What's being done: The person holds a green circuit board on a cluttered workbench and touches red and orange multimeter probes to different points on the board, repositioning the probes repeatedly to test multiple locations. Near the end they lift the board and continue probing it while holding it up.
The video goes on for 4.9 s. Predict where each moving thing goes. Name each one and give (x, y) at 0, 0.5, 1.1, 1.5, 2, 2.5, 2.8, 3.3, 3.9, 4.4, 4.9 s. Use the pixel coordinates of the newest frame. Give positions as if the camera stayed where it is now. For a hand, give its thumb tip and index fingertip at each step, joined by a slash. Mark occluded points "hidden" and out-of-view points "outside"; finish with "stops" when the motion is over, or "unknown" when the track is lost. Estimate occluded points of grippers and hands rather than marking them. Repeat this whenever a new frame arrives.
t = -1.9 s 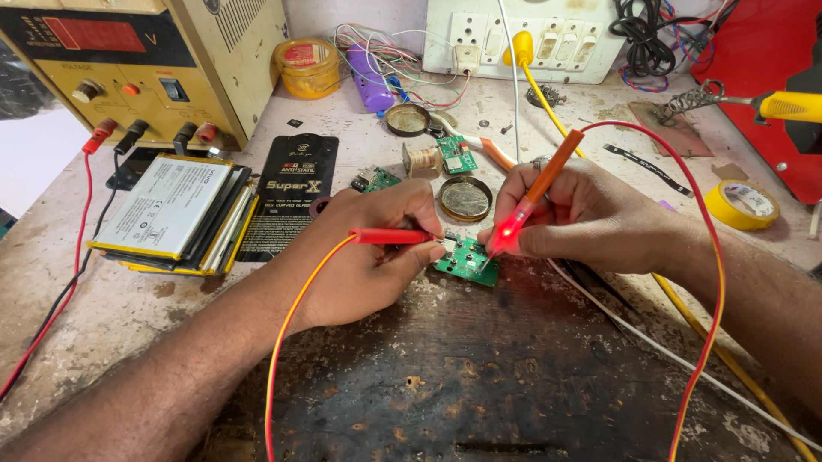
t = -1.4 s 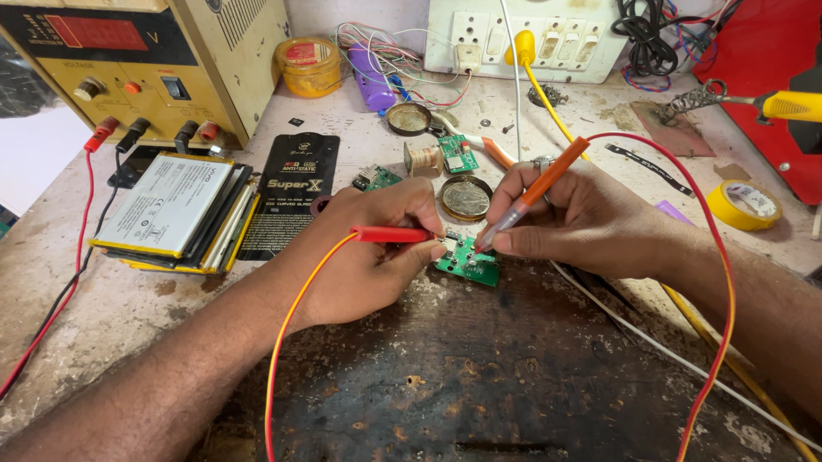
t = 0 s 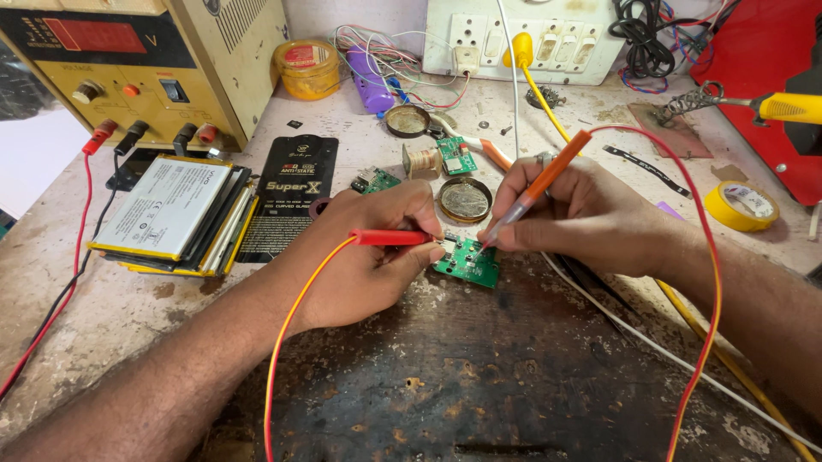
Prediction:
red test probe: (392, 237) (390, 238) (388, 238) (389, 239) (383, 233) (373, 220) (341, 190) (388, 193) (388, 149) (449, 192) (565, 73)
orange test probe: (541, 185) (540, 183) (545, 178) (560, 168) (539, 251) (538, 266) (553, 232) (568, 238) (575, 205) (478, 254) (580, 165)
green circuit board with USB ports: (466, 262) (466, 262) (466, 261) (467, 260) (465, 260) (465, 249) (477, 204) (481, 175) (427, 197) (431, 207) (432, 198)
left hand: (440, 252)/(426, 234) (439, 253)/(424, 237) (434, 255)/(422, 237) (433, 255)/(421, 239) (432, 255)/(419, 242) (431, 240)/(414, 227) (418, 193)/(406, 189) (365, 240)/(404, 99) (401, 191)/(372, 74) (465, 223)/(465, 198) (442, 223)/(426, 148)
right hand: (505, 237)/(501, 224) (501, 236)/(500, 223) (502, 223)/(501, 214) (514, 212)/(509, 208) (482, 302)/(484, 232) (474, 303)/(485, 226) (487, 247)/(505, 191) (487, 221)/(522, 182) (503, 181)/(495, 152) (465, 295)/(456, 182) (534, 134)/(542, 120)

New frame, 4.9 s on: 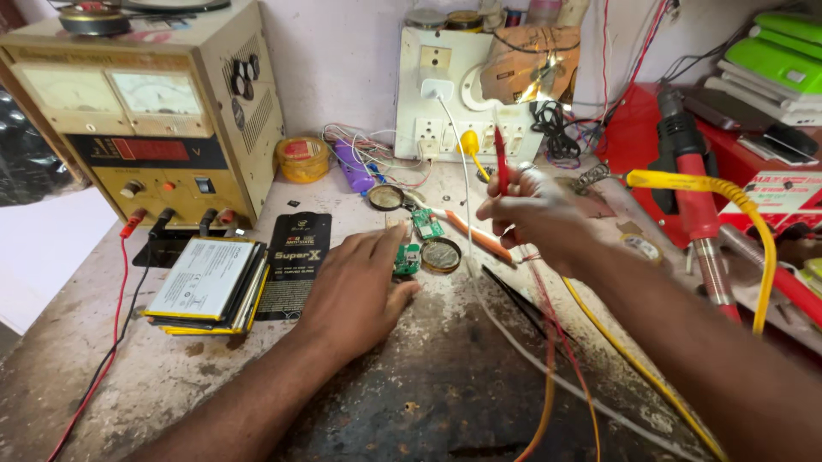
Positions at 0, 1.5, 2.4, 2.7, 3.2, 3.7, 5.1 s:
red test probe: (501, 164) (544, 222) stops
orange test probe: (519, 231) (577, 237) (577, 237) (577, 237) (577, 237) (577, 237) hidden
green circuit board with USB ports: (407, 261) (358, 230) (321, 188) (379, 249) (383, 313) hidden hidden
green circuit board with red component: (426, 225) (426, 225) (426, 225) (426, 222) (426, 218) (441, 272) (443, 346)
small copper wire spool: hidden (357, 277) hidden hidden (368, 214) stops
left hand: (416, 281)/(400, 220) (337, 205)/(351, 217) (298, 167)/(315, 168) (365, 230)/(380, 228) (384, 290)/(381, 287) (430, 278)/(433, 247) (425, 297)/(423, 288)
right hand: (484, 206)/(489, 194) (376, 296)/(394, 285) (398, 231)/(396, 219) (396, 216)/(387, 208) (421, 236)/(436, 214) (469, 260)/(452, 254) (593, 249)/(602, 236)

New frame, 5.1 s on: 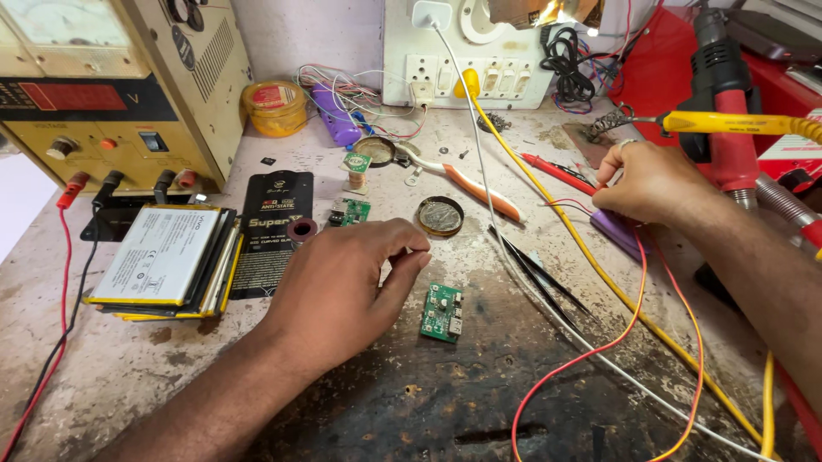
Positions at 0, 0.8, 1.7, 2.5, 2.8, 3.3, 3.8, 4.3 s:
red test probe: (559, 175) (537, 167) (251, 227) (335, 249) (342, 255) (338, 260) (332, 242) (359, 280)
orange test probe: hidden hidden (500, 253) (473, 253) (510, 231) (497, 236) (495, 234) (518, 234)
green circuit board with red component: (442, 313) (442, 313) (442, 313) (452, 287) (474, 260) (464, 262) (462, 259) (459, 251)
left hand: (421, 260)/(418, 250) (415, 248)/(413, 237) (327, 156)/(361, 175) (398, 217)/(408, 257) (398, 220)/(425, 244) (410, 237)/(416, 246) (405, 235)/(418, 226) (431, 270)/(431, 257)
right hand: (598, 201)/(608, 187) (555, 179)/(551, 160) (494, 219)/(456, 225) (468, 314)/(451, 253) (499, 242)/(477, 228) (491, 258)/(457, 230) (494, 257)/(460, 218) (495, 269)/(483, 233)

